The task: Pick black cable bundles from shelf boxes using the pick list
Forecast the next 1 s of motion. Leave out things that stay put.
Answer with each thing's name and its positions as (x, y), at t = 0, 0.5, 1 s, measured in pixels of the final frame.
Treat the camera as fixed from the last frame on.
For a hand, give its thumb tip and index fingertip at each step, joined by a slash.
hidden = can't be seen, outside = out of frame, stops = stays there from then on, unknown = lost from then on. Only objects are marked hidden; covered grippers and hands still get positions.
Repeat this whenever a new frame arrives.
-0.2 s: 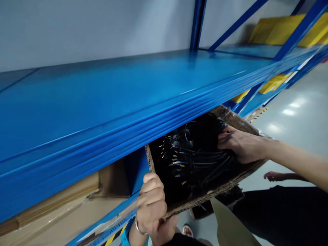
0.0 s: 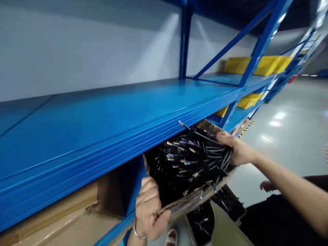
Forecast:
open cardboard box of cables: (187, 174) (191, 183) (191, 183)
black cable bundle: (201, 156) (213, 120) (217, 122)
left hand: (166, 207)/(157, 216) (173, 187)/(172, 186) (217, 136)/(207, 127)
right hand: (220, 155)/(219, 153) (219, 140)/(223, 135) (219, 140)/(221, 134)

